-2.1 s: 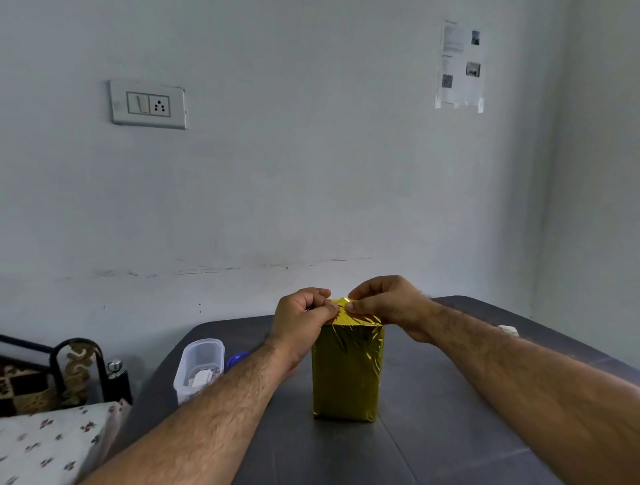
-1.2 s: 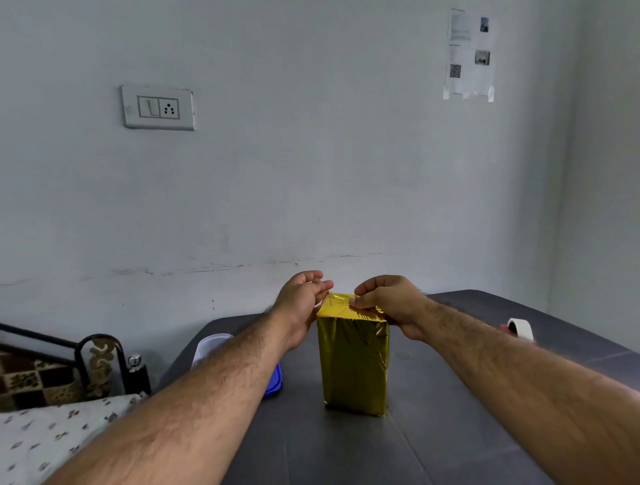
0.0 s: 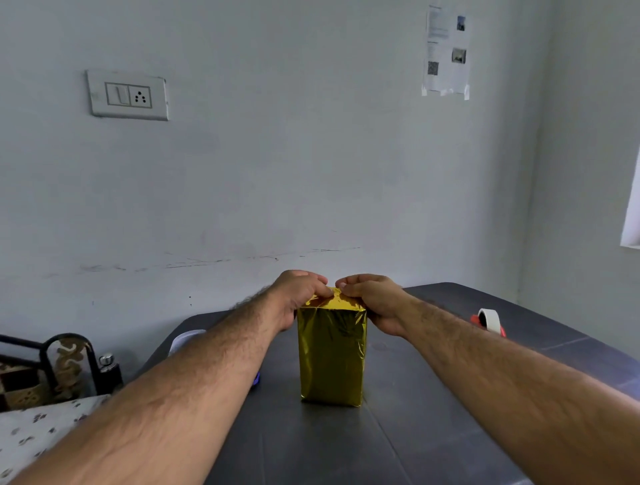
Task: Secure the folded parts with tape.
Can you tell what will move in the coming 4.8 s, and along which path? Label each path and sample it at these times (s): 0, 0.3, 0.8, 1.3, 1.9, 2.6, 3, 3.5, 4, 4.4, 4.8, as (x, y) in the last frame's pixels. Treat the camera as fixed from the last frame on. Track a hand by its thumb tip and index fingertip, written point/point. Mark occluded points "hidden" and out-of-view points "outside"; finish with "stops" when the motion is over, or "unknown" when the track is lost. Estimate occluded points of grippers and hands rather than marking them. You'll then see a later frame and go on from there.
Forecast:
gold foil wrapped box: (333, 350) (333, 346) (355, 352) (355, 351) (355, 351) (361, 354) (357, 352) (355, 343) stops
piece of clear tape: hidden hidden hidden hidden (505, 345) (420, 293) (368, 271) (361, 243) (344, 237) (320, 257) (317, 244)
left hand: (332, 299)/(328, 287) (331, 296)/(326, 284) (346, 297)/(344, 292) (360, 290)/(349, 290) (356, 292)/(345, 288) (363, 295)/(354, 295) (367, 289)/(356, 293) (355, 231)/(355, 244) (339, 230)/(340, 234) (349, 283)/(321, 259) (353, 283)/(318, 248)
right hand: (341, 290)/(337, 289) (392, 281)/(391, 282) (504, 349)/(506, 354) (509, 350)/(506, 344) (505, 353)/(516, 350) (420, 287)/(420, 290) (371, 275)/(369, 274) (373, 252)/(365, 250) (349, 235)/(362, 225) (359, 292)/(368, 273) (359, 283)/(364, 274)

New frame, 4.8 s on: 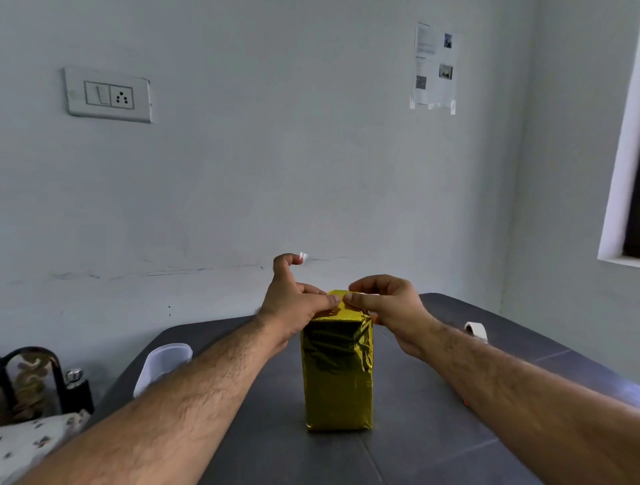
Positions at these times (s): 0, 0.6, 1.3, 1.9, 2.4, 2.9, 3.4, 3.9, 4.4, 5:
gold foil wrapped box: (338, 365) (341, 366) (341, 366) (336, 370) (337, 374) (336, 374) (338, 377) (343, 386) (344, 381) (339, 374)
piece of clear tape: (303, 257) (310, 261) (314, 260) (311, 265) (316, 265) hidden hidden hidden hidden hidden
left hand: (339, 299)/(304, 261) (340, 293)/(307, 260) (334, 285)/(310, 260) (332, 296)/(307, 265) (329, 278)/(316, 266) (339, 291)/(331, 289) (335, 287)/(315, 289) (335, 307)/(321, 313) (341, 306)/(298, 305) (332, 299)/(321, 291)
right hand: (346, 298)/(351, 289) (346, 292)/(346, 295) (341, 292)/(342, 294) (337, 311)/(343, 293) (340, 318)/(346, 302) (338, 317)/(344, 301) (336, 316)/(345, 300) (342, 323)/(349, 304) (340, 315)/(339, 299) (344, 310)/(345, 298)

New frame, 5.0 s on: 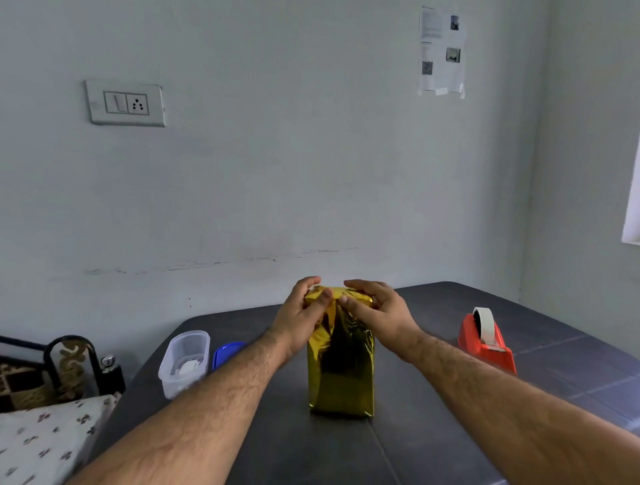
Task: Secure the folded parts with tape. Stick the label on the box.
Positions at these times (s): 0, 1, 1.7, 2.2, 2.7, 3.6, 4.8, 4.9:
gold foil wrapped box: (341, 354) (336, 406) (332, 400) stops
left hand: (331, 285)/(323, 279) (312, 336)/(301, 327) (308, 350)/(294, 344) (301, 358)/(297, 358) (293, 358)/(289, 356) (174, 383)/(171, 368) (173, 379)/(166, 358) (172, 375)/(163, 353)
right hand: (342, 294)/(346, 284) (317, 345)/(330, 329) (339, 345)/(357, 350) (344, 355)/(347, 366) (324, 347)/(327, 338) (196, 356)/(189, 362) (203, 331)/(188, 336) (210, 329)/(195, 332)

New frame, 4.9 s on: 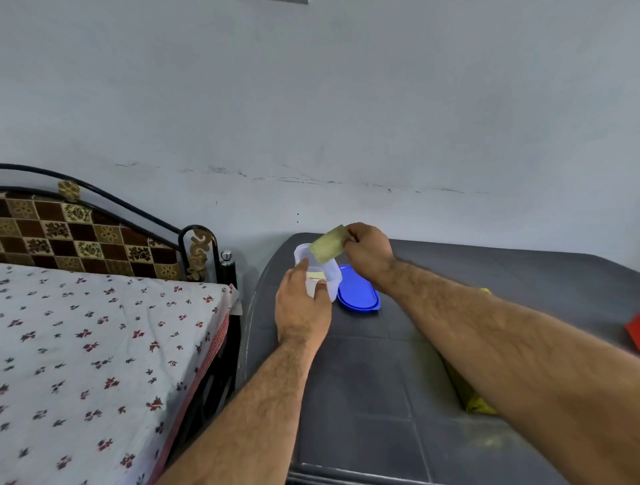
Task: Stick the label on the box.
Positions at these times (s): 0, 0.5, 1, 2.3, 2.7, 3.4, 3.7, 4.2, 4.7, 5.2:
floral gift label sticker: (329, 244) (381, 272) (382, 291) (384, 307) (384, 306) (404, 297) (444, 280) (485, 315) (488, 319) (475, 287)
pale yellow backing paper: hidden hidden hidden hidden hidden (332, 293) (358, 322) (410, 356) stops
left hand: (318, 280)/(307, 257) (344, 273)/(352, 275) (355, 299)/(353, 288) (368, 318)/(382, 317) (385, 323)/(383, 315) (320, 312)/(328, 312) (349, 323)/(352, 333) (416, 288)/(434, 319) (456, 323)/(457, 337) (431, 287)/(430, 291)
right hand: (355, 244)/(338, 243) (383, 287)/(376, 280) (386, 310)/(389, 295) (382, 330)/(391, 315) (387, 328)/(385, 319) (424, 299)/(421, 295) (462, 276)/(458, 269) (499, 296)/(490, 289) (521, 316)/(514, 307) (526, 300)/(526, 286)

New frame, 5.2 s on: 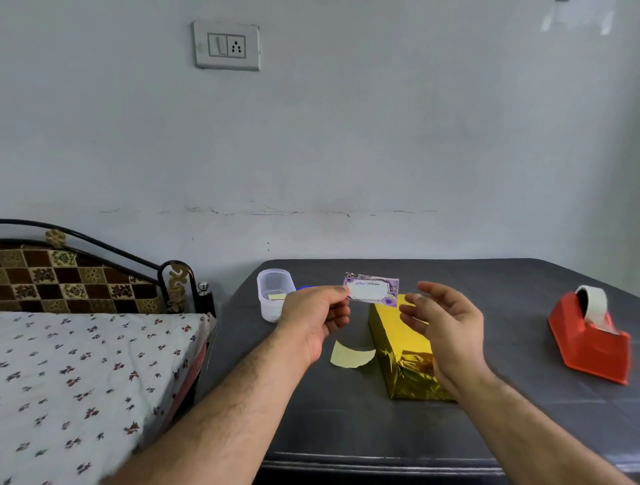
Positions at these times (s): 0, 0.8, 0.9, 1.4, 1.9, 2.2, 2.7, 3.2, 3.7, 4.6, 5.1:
floral gift label sticker: (371, 290) (399, 281) (400, 285) (404, 303) stops
blue plastic lid: (306, 288) (306, 288) (306, 288) (306, 288) (306, 288) (306, 288) (306, 288) (306, 288) (309, 290) (278, 271) (270, 274)
clear plastic container: (275, 293) (275, 293) (275, 293) (275, 293) (275, 293) (275, 293) (275, 293) (275, 293) (280, 287) (282, 305) (282, 309)
left hand: (348, 294)/(346, 297) (383, 285)/(373, 283) (382, 289)/(368, 277) (390, 300)/(384, 296) (391, 305)/(394, 300) (388, 303)/(391, 302) (382, 305)/(379, 298) (303, 303)/(307, 290) (287, 314)/(284, 298) (288, 314)/(268, 289) (287, 315)/(260, 283)
right hand: (419, 297)/(419, 287) (422, 284)/(424, 288) (421, 287)/(424, 293) (419, 298)/(422, 299) (417, 302)/(414, 304) (410, 310)/(414, 301) (405, 299)/(431, 290) (340, 313)/(340, 305) (294, 317)/(310, 315) (275, 289)/(284, 297) (264, 291)/(269, 287)

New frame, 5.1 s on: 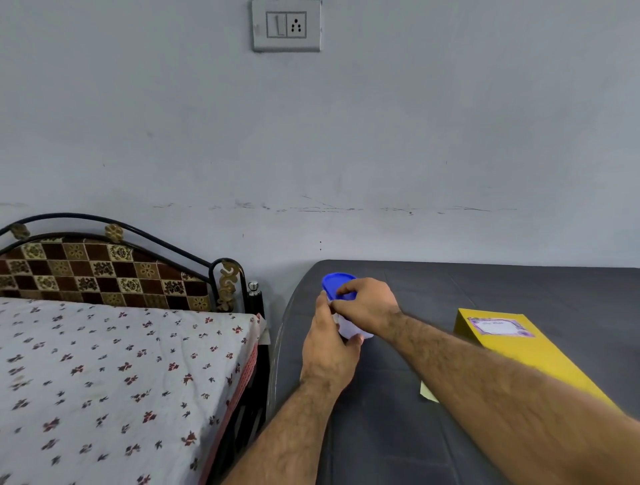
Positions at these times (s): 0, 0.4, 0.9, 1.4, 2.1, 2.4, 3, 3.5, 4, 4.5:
gold foil wrapped box: (530, 354) (530, 354) (530, 354) (530, 354) (530, 354) (530, 354) (529, 386) (541, 371) (493, 311) (500, 320)
blue plastic lid: (339, 285) (342, 286) (344, 284) (343, 287) (350, 295) (365, 301) (355, 299) stops
clear plastic container: (349, 324) (347, 329) (343, 329) (341, 329) (354, 323) (362, 326) stops
left hand: (358, 334)/(326, 294) (320, 295)/(317, 288) (323, 282)/(330, 281) (341, 269)/(326, 285) (325, 275)/(331, 281) (351, 291)/(358, 287) (519, 369)/(493, 343) (607, 439)/(539, 345) (517, 359)/(484, 299) outside/(600, 313)
right hand: (332, 304)/(336, 299) (332, 302)/(335, 288) (333, 302)/(334, 287) (327, 303)/(330, 291) (349, 294)/(358, 283) (415, 322)/(401, 322) (514, 348)/(513, 331) (531, 348)/(520, 333) (494, 304)/(489, 317) outside

